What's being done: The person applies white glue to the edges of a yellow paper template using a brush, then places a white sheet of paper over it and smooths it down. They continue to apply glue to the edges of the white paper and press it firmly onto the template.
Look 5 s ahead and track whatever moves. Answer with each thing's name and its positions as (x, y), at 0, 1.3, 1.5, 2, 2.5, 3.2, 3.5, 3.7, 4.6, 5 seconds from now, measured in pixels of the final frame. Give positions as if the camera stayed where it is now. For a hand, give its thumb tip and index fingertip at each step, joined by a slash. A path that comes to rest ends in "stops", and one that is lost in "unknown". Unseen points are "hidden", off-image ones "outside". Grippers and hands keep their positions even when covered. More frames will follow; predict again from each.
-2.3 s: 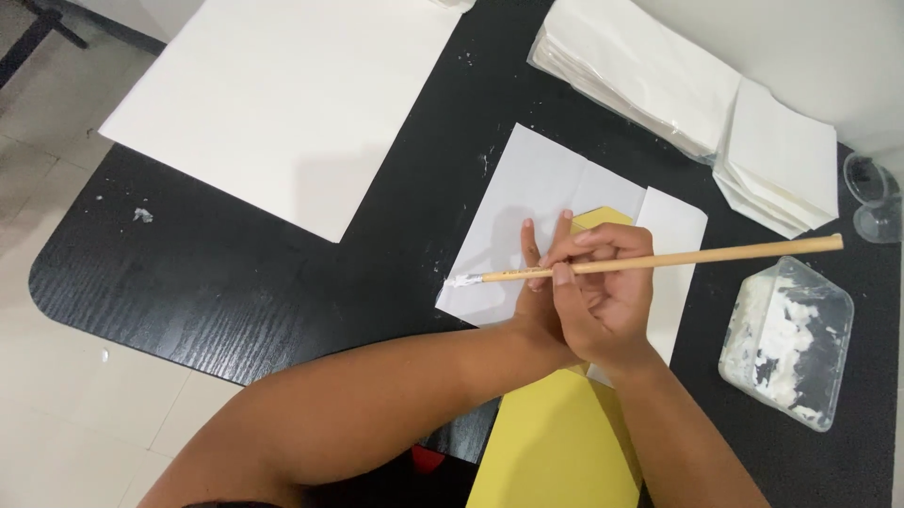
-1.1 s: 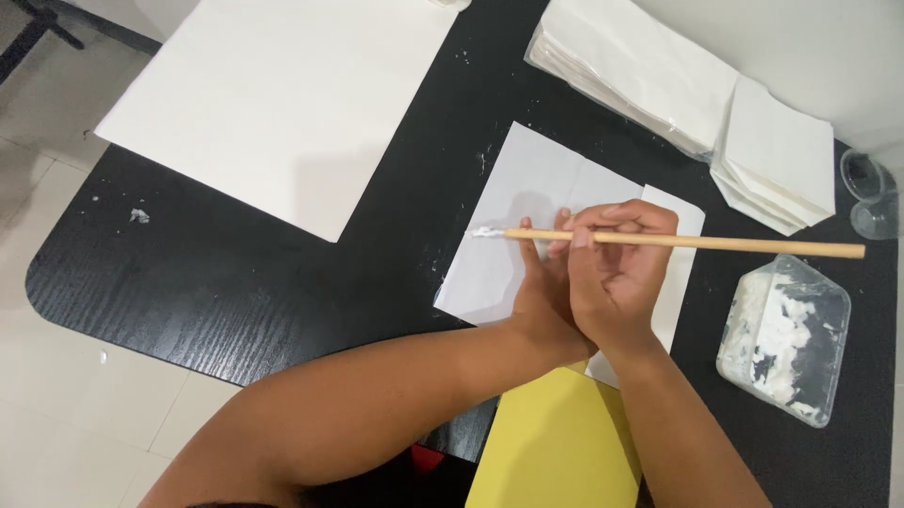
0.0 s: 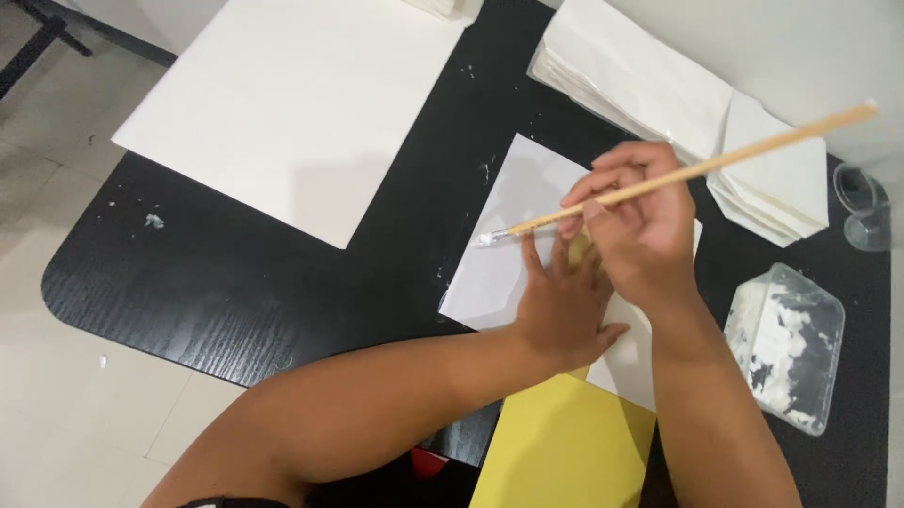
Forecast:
long wooden glue brush: (675, 176) (621, 166) (645, 160) (665, 159) (676, 166) (653, 182) (672, 178) (646, 188) (651, 137) (656, 141)
right hand: (584, 208)/(601, 170) (561, 202)/(575, 165) (578, 190)/(594, 153) (587, 185)/(608, 148) (589, 182)/(614, 153) (563, 205)/(583, 173) (576, 194)/(600, 163) (556, 210)/(571, 181) (591, 153)/(608, 124) (587, 157)/(608, 125)

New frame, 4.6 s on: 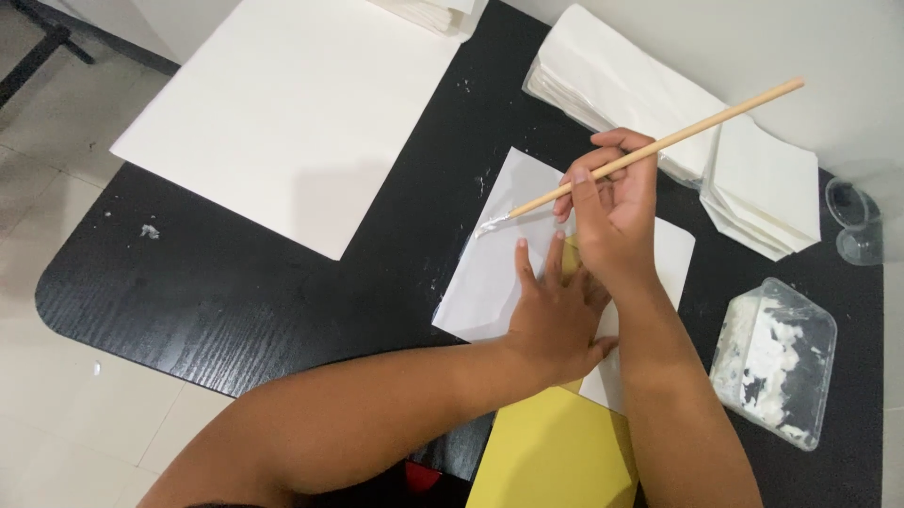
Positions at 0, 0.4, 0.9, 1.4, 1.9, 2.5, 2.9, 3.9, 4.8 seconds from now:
long wooden glue brush: (641, 154) (646, 157) (664, 158) (662, 179) (672, 177) (669, 175) (660, 179) (647, 180) (659, 150)
right hand: (583, 168)/(599, 140) (579, 172)/(600, 141) (596, 168)/(615, 141) (589, 178)/(607, 155) (598, 175)/(614, 156) (601, 169)/(620, 153) (593, 183)/(613, 162) (577, 195)/(589, 173) (606, 160)/(626, 138)

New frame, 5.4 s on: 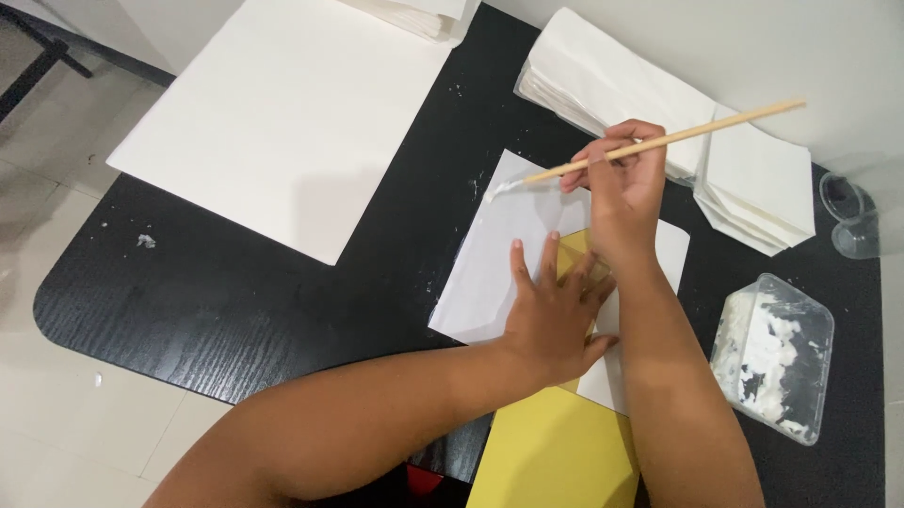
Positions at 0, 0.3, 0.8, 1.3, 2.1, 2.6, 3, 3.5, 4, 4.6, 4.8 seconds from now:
long wooden glue brush: (650, 144) (655, 146) (664, 147) (665, 153) (638, 183) (659, 139) (665, 148) (690, 166) outside outside outside
right hand: (596, 155)/(612, 132) (606, 153)/(628, 130) (611, 147)/(632, 129) (610, 150)/(633, 136) (572, 190)/(586, 176) (608, 141)/(624, 127) (615, 139)/(630, 132) (631, 146)/(647, 140) outside outside outside

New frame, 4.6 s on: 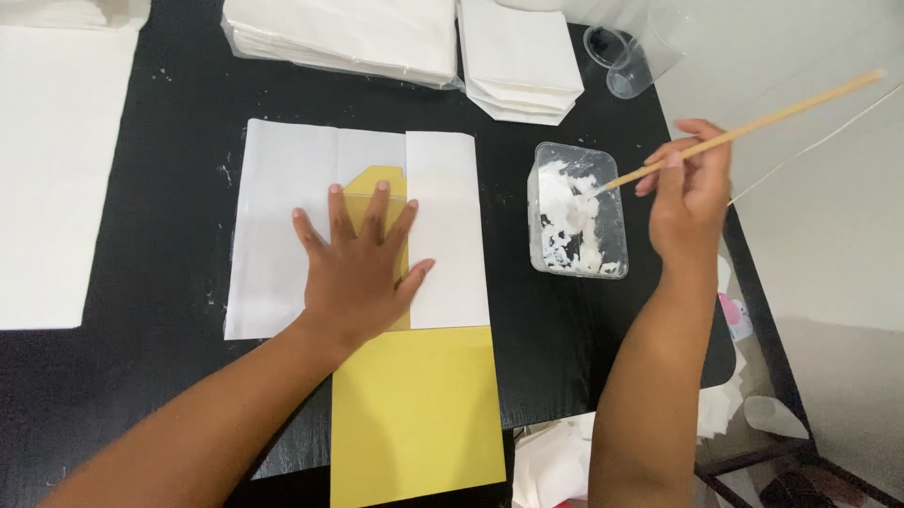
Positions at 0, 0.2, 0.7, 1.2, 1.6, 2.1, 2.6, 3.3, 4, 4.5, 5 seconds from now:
long wooden glue brush: (733, 135) (746, 140) (714, 153) (302, 20) (255, 25) (263, 24) (293, 18) (316, 26) (292, 63) (200, 99) (275, 25)
left hand: (429, 264)/(410, 203) (429, 265)/(411, 203) (428, 266)/(407, 203) (422, 264)/(402, 203) (416, 263)/(400, 204) (417, 264)/(401, 205) (415, 262)/(396, 202) (419, 264)/(400, 205) (403, 272)/(387, 216) (409, 268)/(389, 238) (402, 268)/(390, 211)
right hand: (678, 150)/(679, 127) (686, 148)/(689, 127) (700, 141)/(721, 126) (273, 40)/outside (212, 68)/(221, 48) (224, 72)/(226, 51) (239, 53)/(252, 41) (254, 44)/(265, 36) (229, 105)/(228, 88) (177, 187)/(155, 176) (238, 72)/(240, 51)

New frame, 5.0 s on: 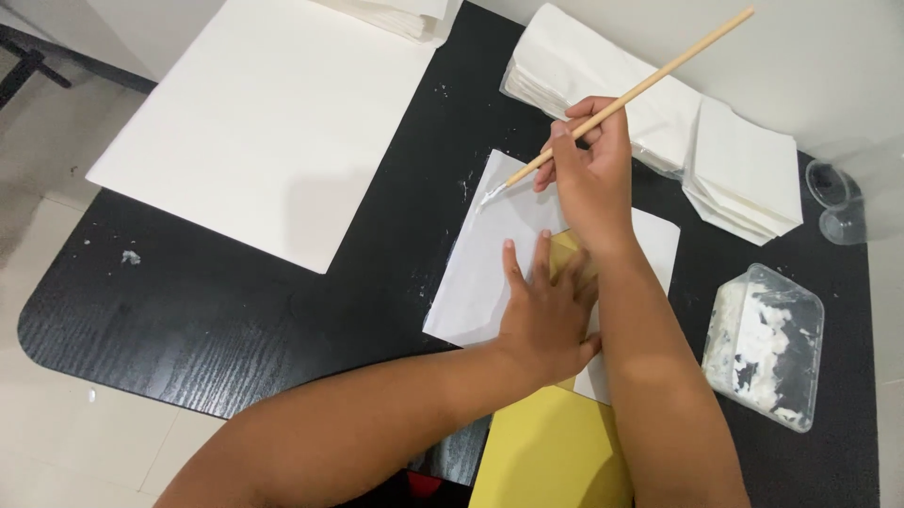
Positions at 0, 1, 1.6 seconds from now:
long wooden glue brush: (617, 104) outside (866, 312)
right hand: (560, 128)/(571, 113) outside (839, 313)/outside

